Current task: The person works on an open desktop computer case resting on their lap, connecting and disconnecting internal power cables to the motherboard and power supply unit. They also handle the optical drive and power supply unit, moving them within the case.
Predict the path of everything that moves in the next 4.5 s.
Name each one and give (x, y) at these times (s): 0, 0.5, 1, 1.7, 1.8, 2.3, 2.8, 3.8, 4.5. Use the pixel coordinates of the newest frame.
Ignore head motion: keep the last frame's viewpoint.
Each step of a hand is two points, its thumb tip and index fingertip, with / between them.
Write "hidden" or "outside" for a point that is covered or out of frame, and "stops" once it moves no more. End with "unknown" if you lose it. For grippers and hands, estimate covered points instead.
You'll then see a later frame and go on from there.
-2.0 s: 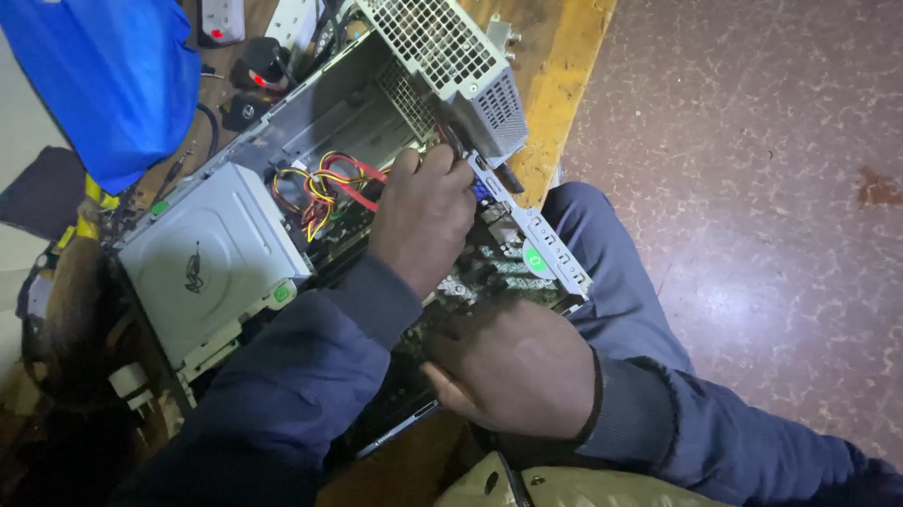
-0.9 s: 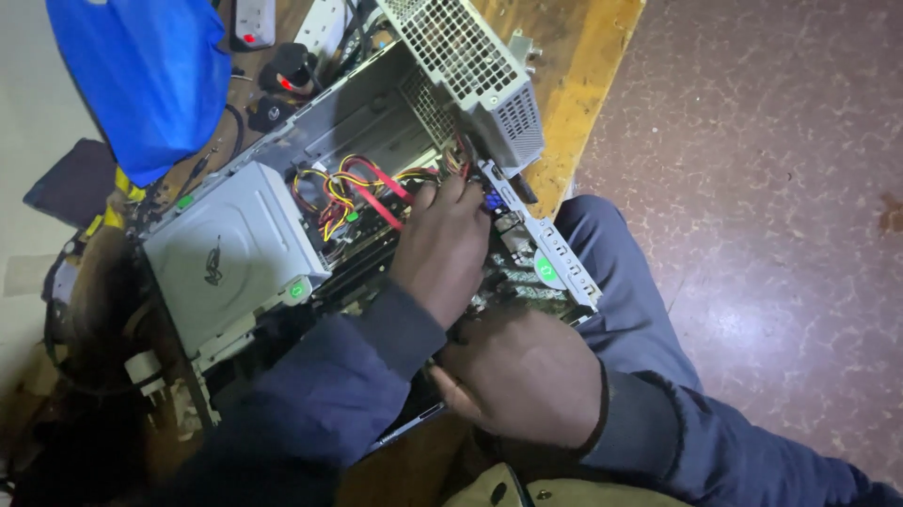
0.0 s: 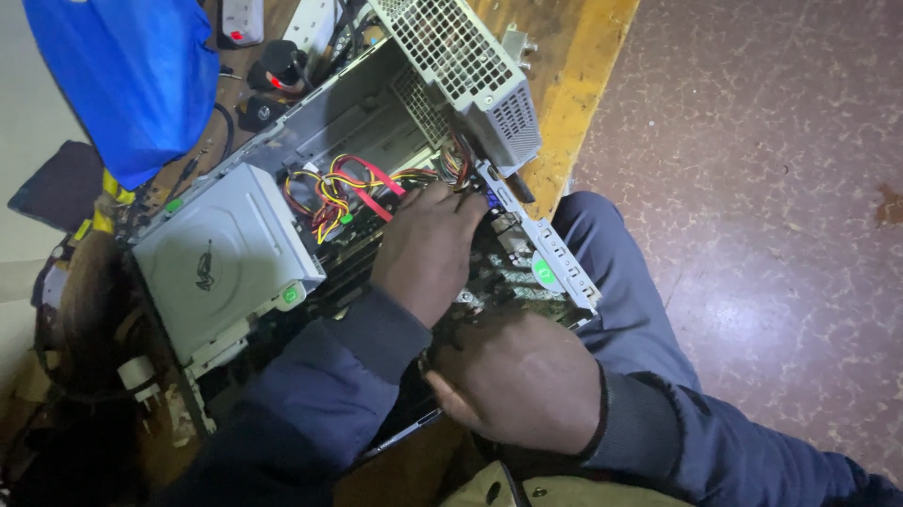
bundle of red, yellow and black cables: (357, 186) (333, 186) (337, 190) (337, 186) (333, 186) (333, 187) (344, 189) stops
left hand: (445, 232)/(475, 222) (415, 199)/(433, 205) (451, 207)/(412, 212) (437, 200)/(400, 223) (428, 200)/(395, 225) (440, 204)/(438, 213) (440, 221)/(425, 227) (431, 212)/(392, 231) (435, 219)/(408, 231)
right hand: (426, 379)/(465, 371) (420, 382)/(450, 366) (413, 378)/(443, 374) (408, 376)/(444, 367) (407, 374)/(422, 356) (412, 375)/(433, 361) (415, 376)/(451, 363) (417, 374)/(442, 361) (417, 372)/(450, 361)

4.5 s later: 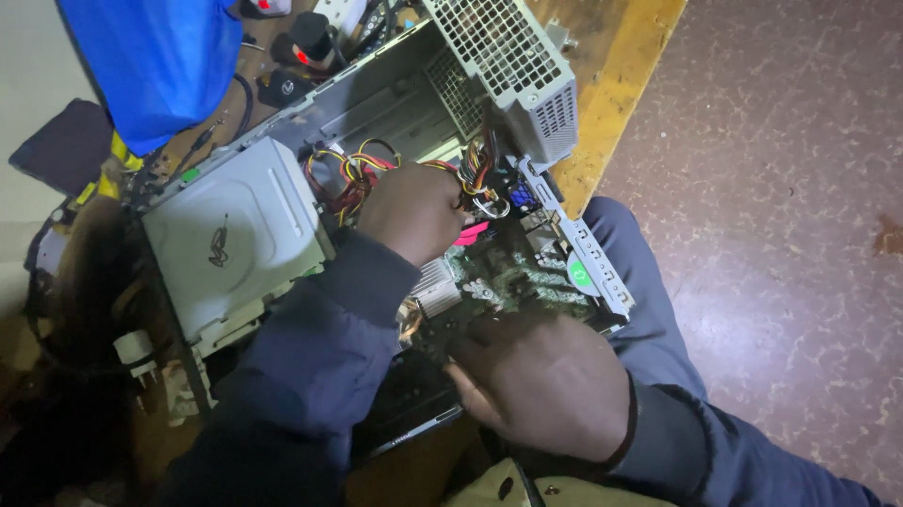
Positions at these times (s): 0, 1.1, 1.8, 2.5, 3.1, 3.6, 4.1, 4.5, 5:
open desktop computer case: (392, 249) (372, 262) (364, 251) (369, 267) (380, 272) (380, 267) (385, 261) stops
bundle of red, yellow and black cables: (374, 172) (397, 185) (403, 177) (433, 205) (421, 183) stops
left hand: (463, 212)/(434, 223) (439, 212)/(451, 231) (436, 201)/(442, 209) (439, 165)/(444, 184) (370, 171)/(370, 146) (344, 186)/(363, 149) (376, 208)/(366, 164) (364, 175)/(365, 170) (360, 197)/(355, 182)
right hand: (447, 370)/(479, 360) (486, 249)/(473, 229) (488, 233)/(480, 229) (512, 348)/(469, 340) (507, 376)/(466, 361) (515, 380)/(462, 363) (506, 368)/(459, 363) (505, 381)/(457, 364) (511, 380)/(459, 368)

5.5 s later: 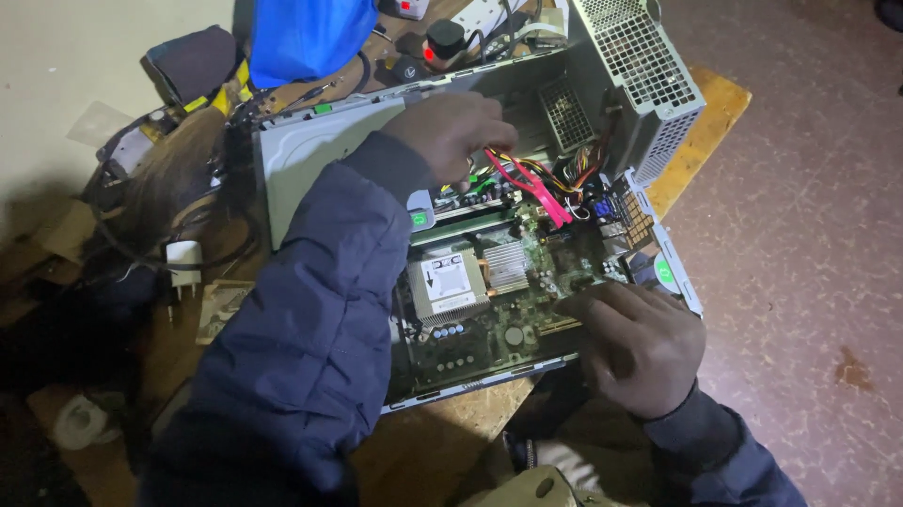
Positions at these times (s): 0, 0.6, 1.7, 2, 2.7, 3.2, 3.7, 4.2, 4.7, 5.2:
left hand: (465, 178)/(509, 149) (467, 185)/(502, 144) (465, 183)/(501, 140) (467, 184)/(502, 139) (466, 185)/(500, 144) (463, 180)/(502, 142) (465, 182)/(502, 142) (466, 184)/(503, 139) (506, 216)/(497, 148) (503, 219)/(492, 156)
right hand: (599, 334)/(560, 313) (600, 331)/(555, 310) (595, 333)/(554, 311) (596, 330)/(553, 309) (596, 327)/(555, 312) (595, 331)/(554, 310) (597, 332)/(556, 311) (598, 333)/(555, 311) (545, 284)/(534, 224) (531, 268)/(534, 248)

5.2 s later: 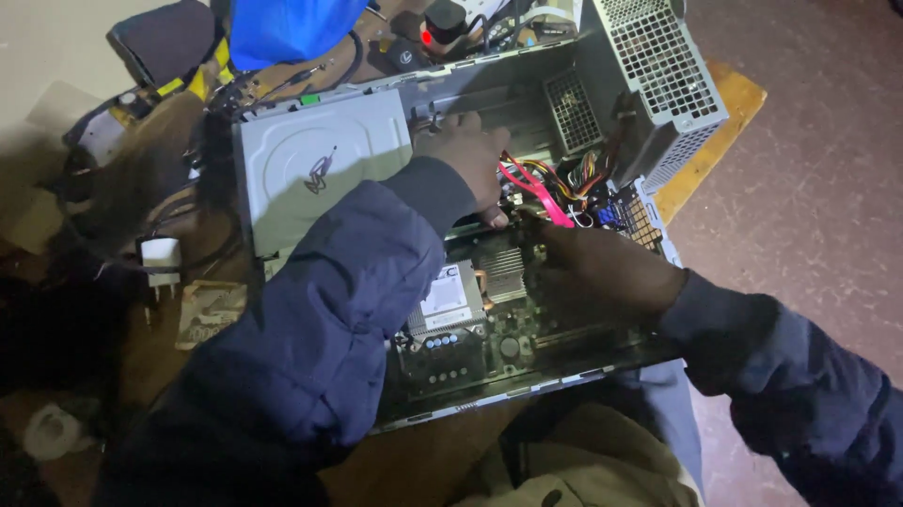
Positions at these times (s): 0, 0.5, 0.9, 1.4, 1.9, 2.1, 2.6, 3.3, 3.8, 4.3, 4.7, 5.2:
gray metal power supply unit: (653, 90) (653, 90) (653, 90) (653, 90) (650, 77) (566, 82) (556, 119) (548, 123) (558, 108) (647, 83) stops
bundle of red, yellow and black cables: (532, 180) (533, 182) (525, 172) (520, 172) (513, 172) (459, 189) (459, 189) (459, 189) (459, 189) (534, 190) (549, 176) (556, 175)
left hand: (505, 221)/(495, 152) (501, 221)/(495, 155) (503, 183)/(507, 154) (464, 116)/(498, 119) (473, 112)/(490, 125) (452, 88)/(483, 90) (459, 66)/(471, 65) (469, 76)/(456, 56) (442, 69)/(470, 22) (499, 164)/(526, 142) (488, 161)/(537, 137) (511, 143)/(513, 153)
right hand: (534, 276)/(537, 254) (537, 283)/(528, 243) (547, 267)/(527, 251) (633, 305)/(586, 304) (703, 138)/(716, 89) (611, 170)/(599, 118) (573, 252)/(506, 186) (559, 254)/(507, 182) (516, 191)/(507, 177) (680, 133)/(711, 111) (683, 140)/(706, 107) (671, 136)/(699, 108)

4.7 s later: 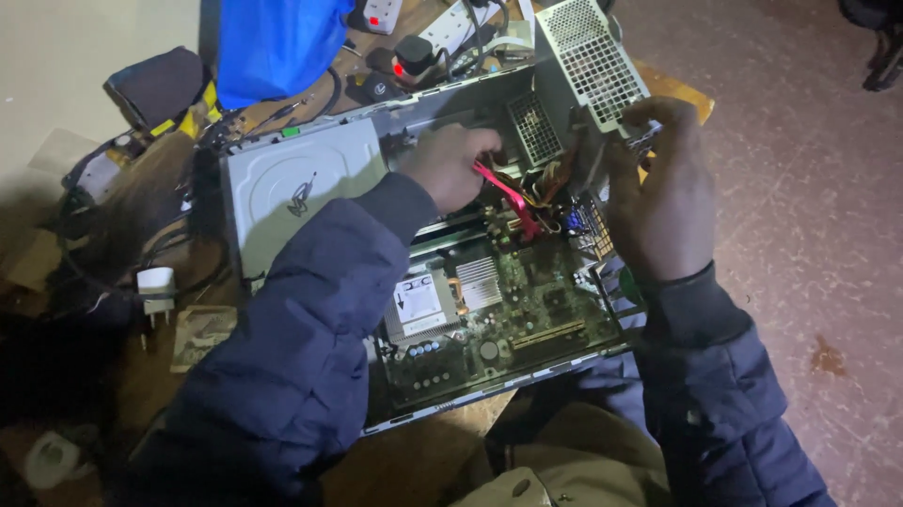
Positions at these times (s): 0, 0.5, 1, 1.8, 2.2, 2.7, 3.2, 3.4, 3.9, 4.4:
bundle of red, yellow and black cables: (504, 184) (514, 184) (501, 183) (463, 188) (468, 175) (473, 170) (476, 169) (475, 170) (470, 176) (469, 176)
left hand: (458, 176)/(502, 152) (481, 159)/(484, 168) (480, 154)/(504, 146) (478, 155)/(497, 162) (492, 161)/(501, 163) (472, 161)/(497, 168) (477, 160)/(502, 159) (473, 162)/(491, 166) (475, 165)/(509, 163) (464, 162)/(503, 158)
right hand: (622, 146)/(635, 116) (611, 143)/(629, 117) (633, 140)/(618, 124) (508, 210)/(497, 169) (511, 205)/(491, 193) (513, 205)/(489, 164) (500, 194)/(499, 177) (506, 191)/(505, 181) (510, 195)/(481, 152) (498, 181)/(524, 197)

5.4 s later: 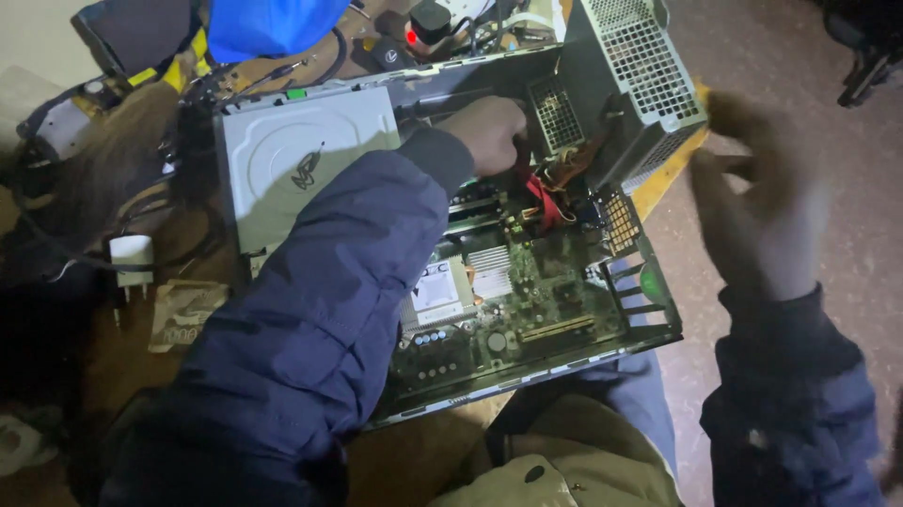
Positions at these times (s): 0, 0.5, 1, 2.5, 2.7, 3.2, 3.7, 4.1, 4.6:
gray metal power supply unit: (632, 92) (588, 73) (538, 116) (534, 124) (537, 124) (545, 122) stops
bundle of red, yellow and black cables: (539, 183) (447, 172) stops
left hand: (496, 142)/(522, 138) (464, 90)/(461, 80) (474, 37)/(472, 21) (475, 67)/(465, 52) (476, 64)/(472, 42) (409, 224)/(379, 204) (357, 275)/(358, 229) (460, 335)/(423, 255) (452, 330)/(430, 259)
right hand: (696, 149)/(709, 99) (629, 138)/(640, 92) (561, 201)/(512, 172) (579, 314)/(523, 284) (546, 352)/(521, 329) (567, 349)/(532, 335) (541, 349)/(514, 321) (483, 320)/(457, 256) (521, 286)/(478, 245)

